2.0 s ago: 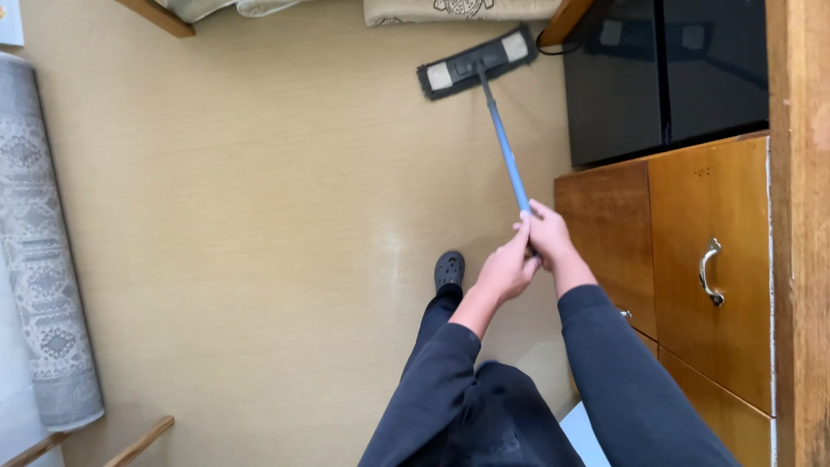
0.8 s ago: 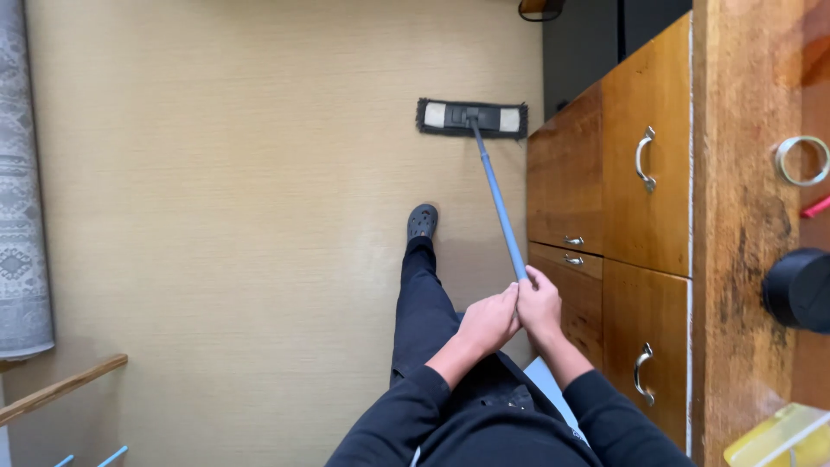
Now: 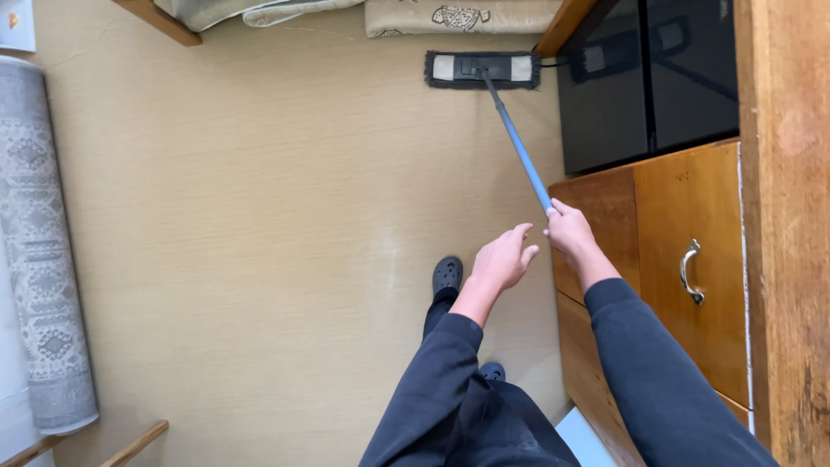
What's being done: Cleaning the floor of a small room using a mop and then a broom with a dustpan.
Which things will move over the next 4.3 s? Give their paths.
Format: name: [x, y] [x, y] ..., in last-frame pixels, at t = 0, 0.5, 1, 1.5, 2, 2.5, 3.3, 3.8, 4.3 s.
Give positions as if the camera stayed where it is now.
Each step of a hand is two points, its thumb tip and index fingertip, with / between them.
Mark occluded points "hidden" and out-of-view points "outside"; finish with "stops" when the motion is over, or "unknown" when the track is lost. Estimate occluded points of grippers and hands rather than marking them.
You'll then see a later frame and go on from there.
flat mop with blue-gray handle: [499, 105] [496, 222] [479, 317] [384, 331] [388, 263] [412, 129] [340, 15] outside outside
left hand: [537, 245]/[530, 227] [559, 380]/[584, 336] [548, 465]/[553, 410] [486, 457]/[463, 395] [504, 336]/[500, 312] [513, 214]/[508, 178] [456, 87]/[438, 42] outside outside
right hand: [553, 209]/[552, 201] [559, 356]/[555, 360] [550, 456]/[547, 415] [482, 435]/[480, 402] [505, 342]/[499, 318] [520, 194]/[517, 180] [469, 35]/[460, 28] outside outside

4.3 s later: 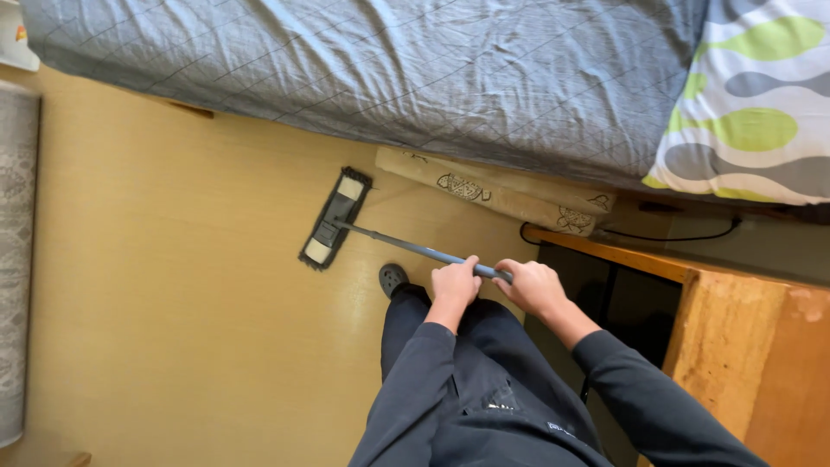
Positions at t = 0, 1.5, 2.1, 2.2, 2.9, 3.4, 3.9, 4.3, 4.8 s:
flat mop with blue-gray handle: [375, 235] [386, 210] [224, 150] [213, 148] [266, 253] [122, 198] [81, 183] [169, 211] [99, 170]
left hand: [482, 277]/[477, 264] [470, 276]/[480, 253] [319, 195]/[310, 167] [310, 200]/[294, 171] [376, 304]/[374, 282] [232, 235]/[229, 215] [194, 237]/[188, 205] [269, 266]/[274, 232] [204, 217]/[204, 199]
right hand: [496, 281]/[499, 271] [503, 286]/[514, 278] [315, 184]/[325, 180] [301, 189]/[311, 187] [379, 314]/[396, 305] [218, 237]/[233, 228] [186, 221]/[199, 213] [270, 254]/[291, 253] [176, 211]/[195, 206]

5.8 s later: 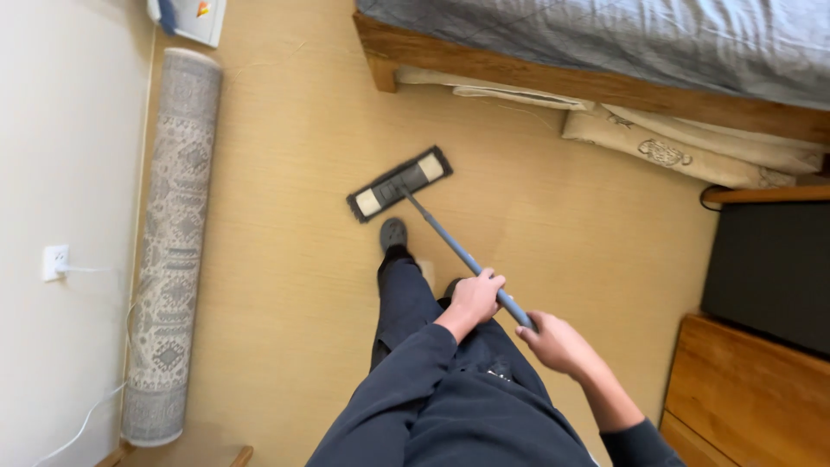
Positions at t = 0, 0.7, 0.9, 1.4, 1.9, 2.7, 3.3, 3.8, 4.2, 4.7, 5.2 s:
flat mop with blue-gray handle: [428, 217] [332, 133] [278, 72] [287, 132] [300, 231] [270, 135] [309, 310] [383, 446] [437, 345] [453, 174] [438, 295]
left hand: [502, 300]/[498, 287] [399, 206]/[390, 203] [332, 166]/[318, 148] [332, 241]/[329, 216] [342, 328]/[348, 315] [296, 246]/[305, 230] [333, 392]/[345, 375] outside [424, 417]/[436, 413] [430, 275]/[444, 245] [416, 417]/[440, 393]
right hand: [518, 327]/[526, 328] [392, 228]/[399, 231] [304, 174]/[309, 184] [321, 252]/[331, 253] [335, 361]/[344, 359] [265, 277]/[283, 253] outside/[330, 448] outside outside [445, 298]/[438, 285] outside/[429, 457]

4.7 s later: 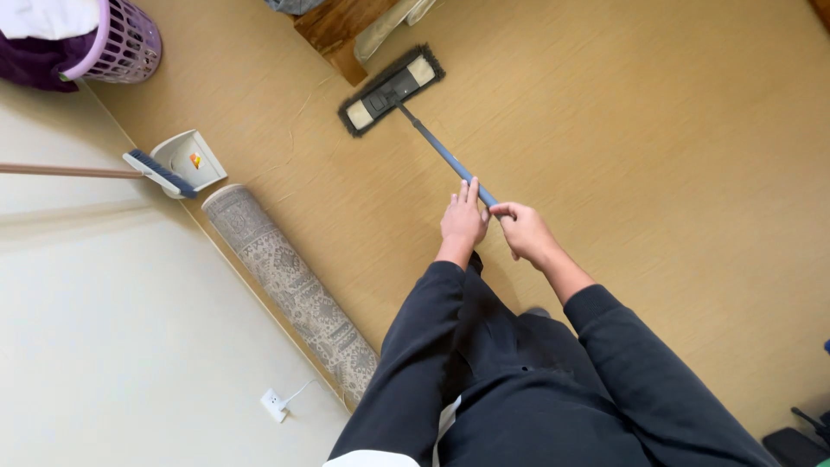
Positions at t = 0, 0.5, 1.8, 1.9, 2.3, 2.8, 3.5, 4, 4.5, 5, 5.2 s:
flat mop with blue-gray handle: [418, 125] [510, 227] [407, 311] [373, 309] [272, 314] [129, 340] outside outside outside outside outside
broom with blue bristles and pink handle: [123, 174] [123, 174] [123, 174] [123, 174] [123, 174] [123, 174] [123, 174] [123, 174] [50, 432] [49, 466] outside
white long-handled dustpan: [189, 162] [189, 162] [189, 162] [189, 162] [189, 162] [189, 162] [189, 162] [189, 162] [53, 404] [45, 446] outside
left hand: [485, 208]/[472, 176] [581, 316]/[582, 282] [468, 278]/[462, 264] [440, 271]/[432, 256] [329, 258]/[311, 246] [154, 290]/[145, 287] [33, 404]/[2, 411] outside [41, 436]/[48, 438] outside outside
right hand: [505, 216]/[492, 212] [634, 339]/[619, 336] [434, 435]/[456, 412] [399, 432]/[413, 401] [215, 367]/[259, 356] [1, 443]/[54, 395] outside outside outside outside outside

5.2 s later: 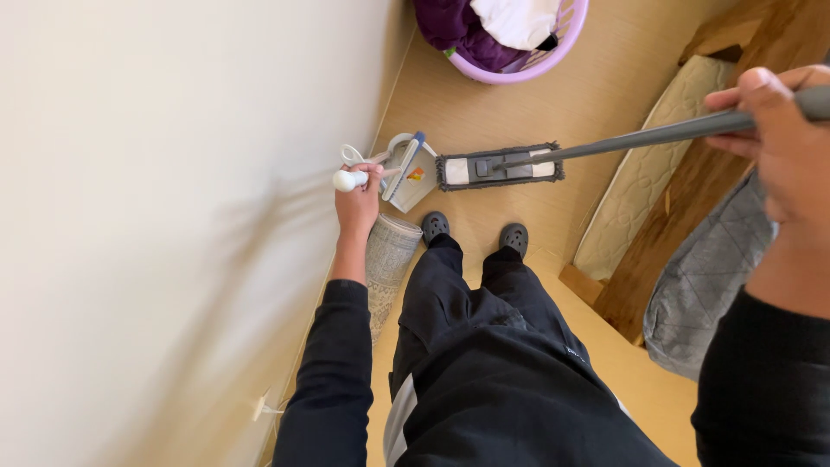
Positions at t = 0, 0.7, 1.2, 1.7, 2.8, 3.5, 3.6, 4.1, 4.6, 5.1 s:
flat mop with blue-gray handle: [564, 153] [501, 162] [360, 170] [319, 163] [796, 453] [796, 453] [796, 453] [796, 453] hidden hidden
broom with blue bristles and pink handle: [388, 174] [345, 257] [322, 286] [317, 274] [526, 349] outside outside outside outside [607, 414]
white long-handled dustpan: [412, 175] [366, 277] [324, 313] [290, 304] [570, 391] outside outside outside [525, 417] [491, 384]
left hand: [379, 167]/[375, 171] [311, 274]/[308, 277] [275, 311]/[275, 313] [270, 307]/[271, 310] [546, 444]/[548, 404] outside outside outside [493, 465]/[488, 448] [461, 430]/[455, 417]
right hand: [755, 71]/[744, 98] [576, 103]/[589, 123] [339, 131]/[358, 127] [231, 65]/[275, 71] outside/[552, 442] outside outside outside outside [631, 454]/[631, 457]

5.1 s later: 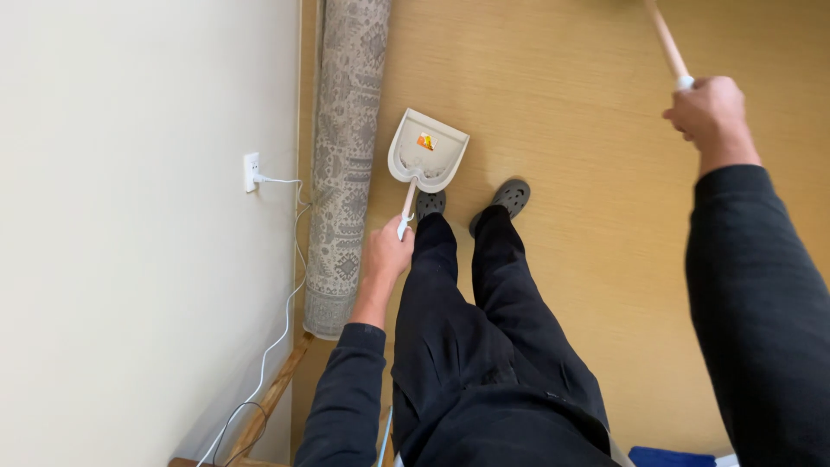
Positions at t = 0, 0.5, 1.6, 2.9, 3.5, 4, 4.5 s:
broom with blue bristles and pink handle: [665, 39] [496, 165] [586, 136] [756, 75] [583, 140] [417, 182] [502, 156]
white long-handled dustpan: [425, 152] [406, 152] [422, 153] [519, 106] [468, 144] [368, 235] [349, 265]
left hand: [410, 227]/[405, 215] [407, 215]/[401, 212] [403, 236]/[400, 222] [496, 164]/[489, 154] [428, 244]/[423, 230] [362, 319]/[356, 314] [342, 347]/[337, 336]
right hand: [674, 96]/[679, 98] [551, 225]/[551, 213] [683, 228]/[697, 212] [738, 136]/[751, 143] [685, 191]/[687, 177] [462, 236]/[468, 231] [577, 230]/[587, 213]

